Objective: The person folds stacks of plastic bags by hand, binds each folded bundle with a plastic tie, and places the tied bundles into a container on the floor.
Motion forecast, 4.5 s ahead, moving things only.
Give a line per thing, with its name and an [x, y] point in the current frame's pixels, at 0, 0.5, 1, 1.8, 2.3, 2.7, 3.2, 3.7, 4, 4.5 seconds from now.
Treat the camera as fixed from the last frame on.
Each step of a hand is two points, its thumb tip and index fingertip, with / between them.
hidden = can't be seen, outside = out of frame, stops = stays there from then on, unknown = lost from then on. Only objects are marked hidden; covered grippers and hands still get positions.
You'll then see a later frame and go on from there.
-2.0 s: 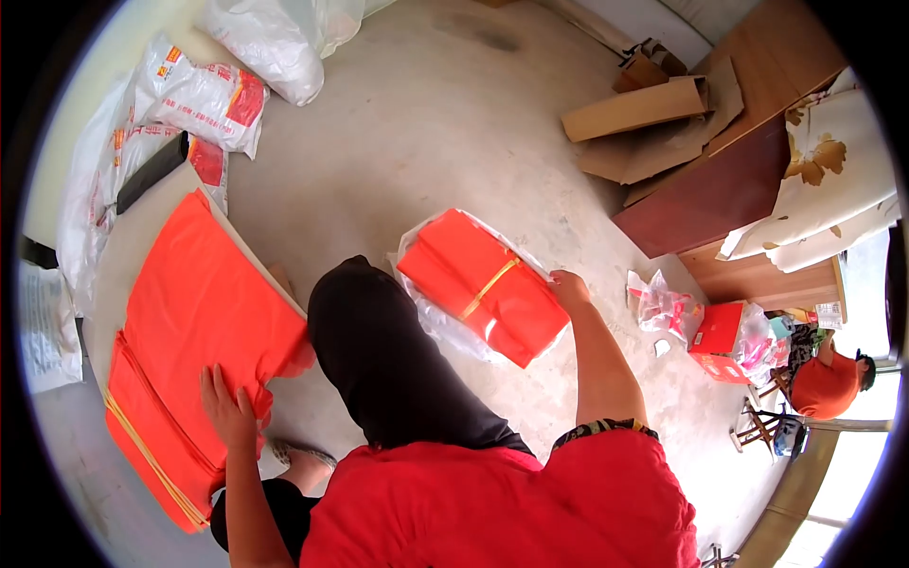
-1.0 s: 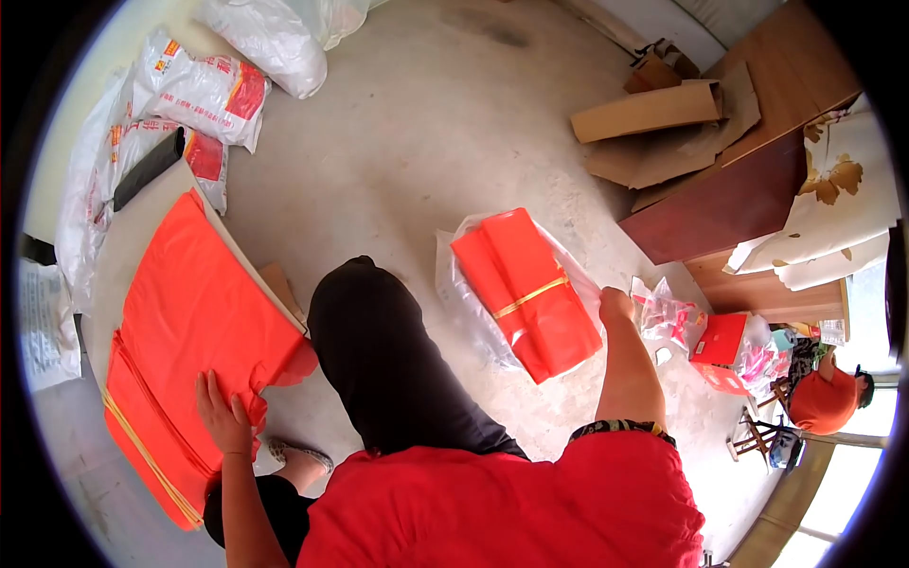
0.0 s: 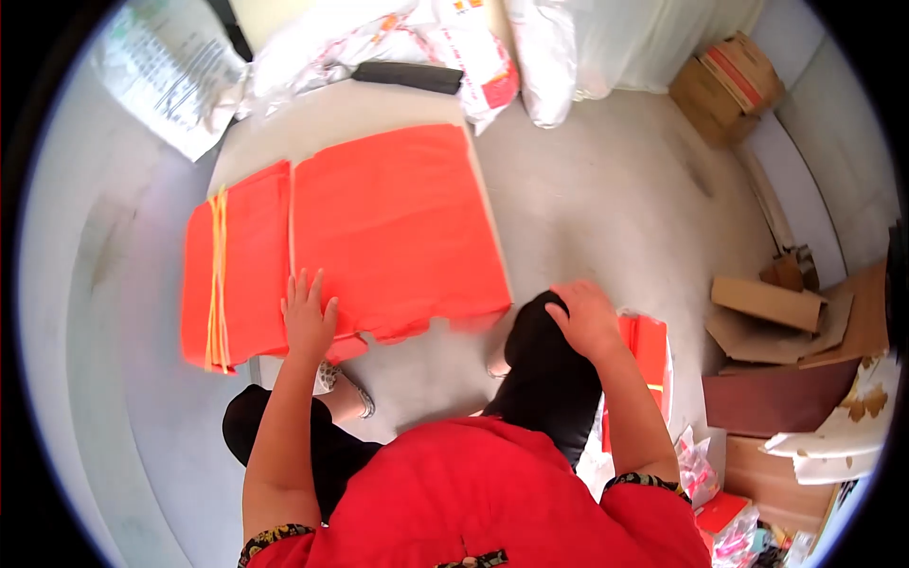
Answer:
left hand: [332, 301]/[315, 272] [321, 307]/[305, 293] [324, 304]/[310, 306] [321, 323]/[315, 321] [320, 320]/[314, 311] [321, 305]/[312, 289] [319, 288]/[314, 280] [325, 310]/[315, 295] [327, 322]/[314, 293] [386, 331]/[376, 294]
right hand: [553, 302]/[556, 287] [571, 312]/[576, 300] [492, 284]/[507, 261] [496, 305]/[506, 281] [455, 236]/[450, 216] [440, 206]/[434, 188] [451, 188]/[444, 171] [480, 228]/[475, 211] [511, 292]/[502, 276] [486, 299]/[473, 281]

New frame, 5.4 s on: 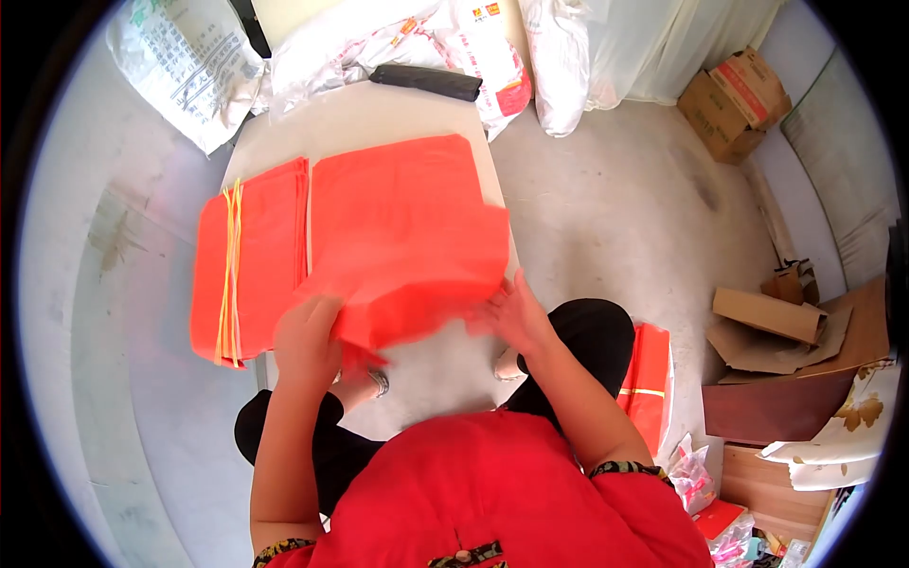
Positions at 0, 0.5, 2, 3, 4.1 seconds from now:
red plastic bag: [409, 270] [484, 313] [386, 248] [404, 254] [397, 245]
left hand: [326, 325]/[336, 303] [387, 395]/[392, 373] [360, 297]/[381, 298] [472, 354]/[488, 355] [339, 314]/[315, 281]
right hand: [512, 268]/[486, 269] [612, 288]/[604, 271] [450, 290]/[455, 274] [495, 305]/[483, 298] [492, 332]/[483, 318]

